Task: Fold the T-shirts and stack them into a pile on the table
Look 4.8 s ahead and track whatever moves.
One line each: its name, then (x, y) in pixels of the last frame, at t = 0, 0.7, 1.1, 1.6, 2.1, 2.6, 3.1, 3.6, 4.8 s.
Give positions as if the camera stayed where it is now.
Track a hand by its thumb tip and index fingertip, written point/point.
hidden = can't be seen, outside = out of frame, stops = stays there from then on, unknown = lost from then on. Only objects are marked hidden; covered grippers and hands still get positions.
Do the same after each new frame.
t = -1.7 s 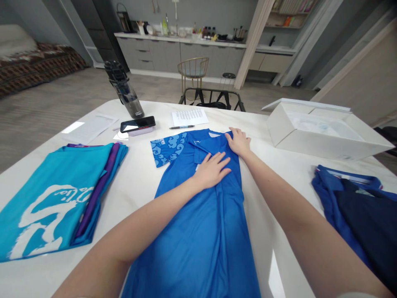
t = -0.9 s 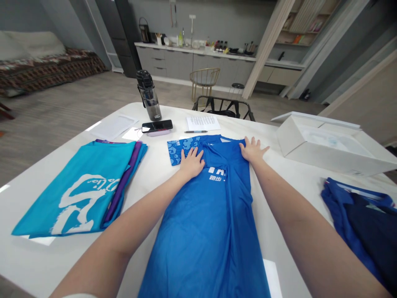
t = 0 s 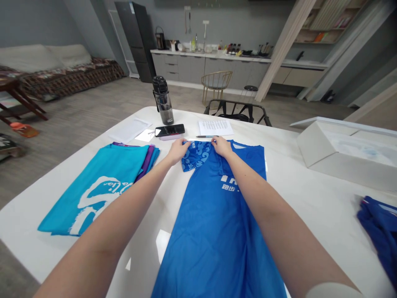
blue gradient T-shirt with patterned sleeves: (218, 215) (227, 225) (228, 228) (236, 234) (232, 251) (236, 251) (236, 266) (241, 262) (251, 270)
left hand: (190, 142)/(189, 146) (254, 180)/(248, 173) (241, 176)/(240, 177) (275, 187)/(270, 179) (243, 202)/(242, 186) (225, 228)/(221, 220) (210, 252)/(208, 241) outside/(178, 291) outside
right hand: (213, 142)/(211, 142) (250, 147)/(249, 154) (240, 158)/(242, 161) (256, 155)/(257, 155) (256, 173)/(257, 166) (239, 212)/(235, 206) (219, 237)/(215, 227) (211, 255)/(206, 247) outside/(240, 280)

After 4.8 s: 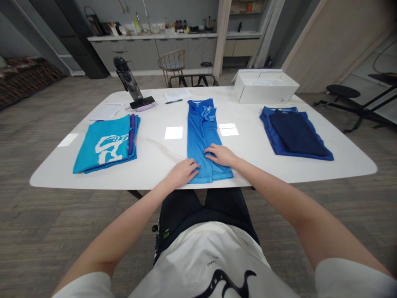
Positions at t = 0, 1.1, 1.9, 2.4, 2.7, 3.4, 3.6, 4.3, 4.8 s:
blue gradient T-shirt with patterned sleeves: (204, 141) (205, 141) (203, 127) (203, 121) (203, 114) (201, 117) (201, 114) (201, 110) (201, 111)
left hand: (198, 171)/(199, 169) (191, 172)/(194, 175) (194, 123)/(193, 126) (198, 112)/(196, 114) (195, 97)/(194, 98) (193, 103)/(189, 97) (192, 111)/(190, 105) (193, 123)/(190, 124) (192, 122)/(189, 125)
right hand: (206, 157)/(204, 153) (234, 168)/(227, 170) (214, 126)/(220, 131) (213, 112)/(216, 113) (215, 102)/(216, 103) unknown

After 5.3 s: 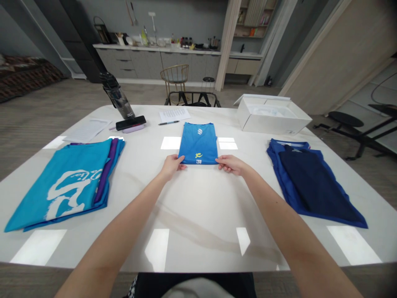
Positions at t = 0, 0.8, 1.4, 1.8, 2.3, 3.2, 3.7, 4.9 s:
blue gradient T-shirt with patterned sleeves: (198, 144) (200, 146) (201, 148) (201, 154) (201, 157) (201, 157) (201, 157) (200, 154)
left hand: (186, 156)/(182, 159) (187, 158)/(184, 161) (184, 166)/(182, 159) (185, 177)/(183, 163) (187, 145)/(181, 141) (198, 136)/(198, 134) (196, 142)/(199, 141) (200, 167)/(202, 157)
right hand: (214, 160)/(219, 161) (216, 160)/(218, 165) (218, 164)/(223, 169) (218, 171)/(226, 176) (216, 144)/(219, 144) (200, 134)/(198, 131) (203, 140)/(205, 134) (201, 165)/(202, 156)

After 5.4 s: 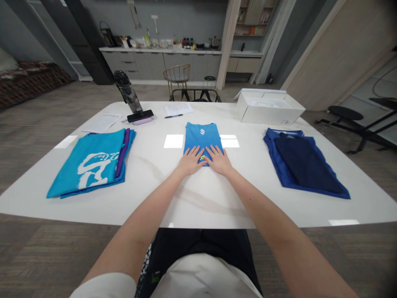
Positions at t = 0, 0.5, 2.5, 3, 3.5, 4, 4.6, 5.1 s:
blue gradient T-shirt with patterned sleeves: (203, 144) (203, 145) (206, 169) (209, 162) (274, 160) (383, 188) (326, 163) (299, 163)
left hand: (207, 161)/(203, 150) (201, 171)/(200, 159) (193, 143)/(190, 142) (196, 132)/(195, 134) (278, 125)/(279, 123) (365, 128)/(351, 129) (312, 128)/(311, 128) (280, 133)/(277, 127)
right hand: (204, 157)/(206, 148) (208, 169)/(208, 158) (214, 142)/(214, 135) (226, 134)/(227, 138) (325, 138)/(314, 136) outside (369, 126)/(359, 131) (315, 131)/(313, 127)

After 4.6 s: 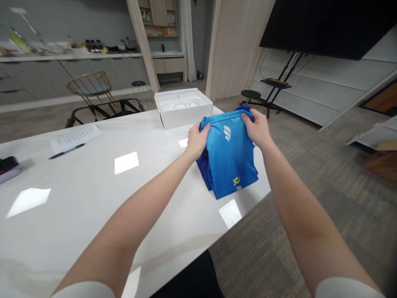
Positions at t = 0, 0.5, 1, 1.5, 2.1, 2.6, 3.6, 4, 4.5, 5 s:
blue gradient T-shirt with patterned sleeves: (230, 153) (221, 154) (219, 159) (218, 155) stops
turquoise T-shirt with white print: hidden hidden hidden hidden hidden hidden outside (33, 205) (109, 193) (113, 198)
left hand: (208, 125)/(209, 125) (195, 132)/(192, 127) (216, 154)/(209, 144) (217, 177)/(213, 162) (157, 203)/(163, 200) (40, 237)/(54, 232) outside (117, 197)/(124, 199) (127, 191)/(129, 186) (113, 185)/(106, 174)
right hand: (241, 114)/(239, 118) (221, 122)/(220, 118) (215, 144)/(214, 138) (221, 168)/(219, 157) (168, 191)/(166, 181) (95, 217)/(100, 217) (134, 173)/(145, 173) (135, 164)/(140, 167) (152, 172)/(153, 163) (141, 187)/(139, 173)

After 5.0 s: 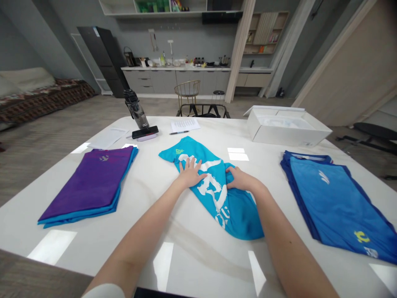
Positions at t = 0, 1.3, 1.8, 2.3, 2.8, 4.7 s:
turquoise T-shirt with white print: (212, 186) (228, 196) (215, 196) (217, 200) (196, 196) (206, 194)
left hand: (207, 174)/(201, 161) (224, 158)/(221, 160) (180, 159)/(180, 156) (203, 181)/(204, 185) (193, 174)/(190, 166) (166, 157)/(161, 152)
right hand: (227, 187)/(226, 173) (240, 184)/(242, 185) (228, 183)/(229, 181) (224, 179)/(224, 180) (223, 178)/(222, 177) (236, 166)/(235, 164)

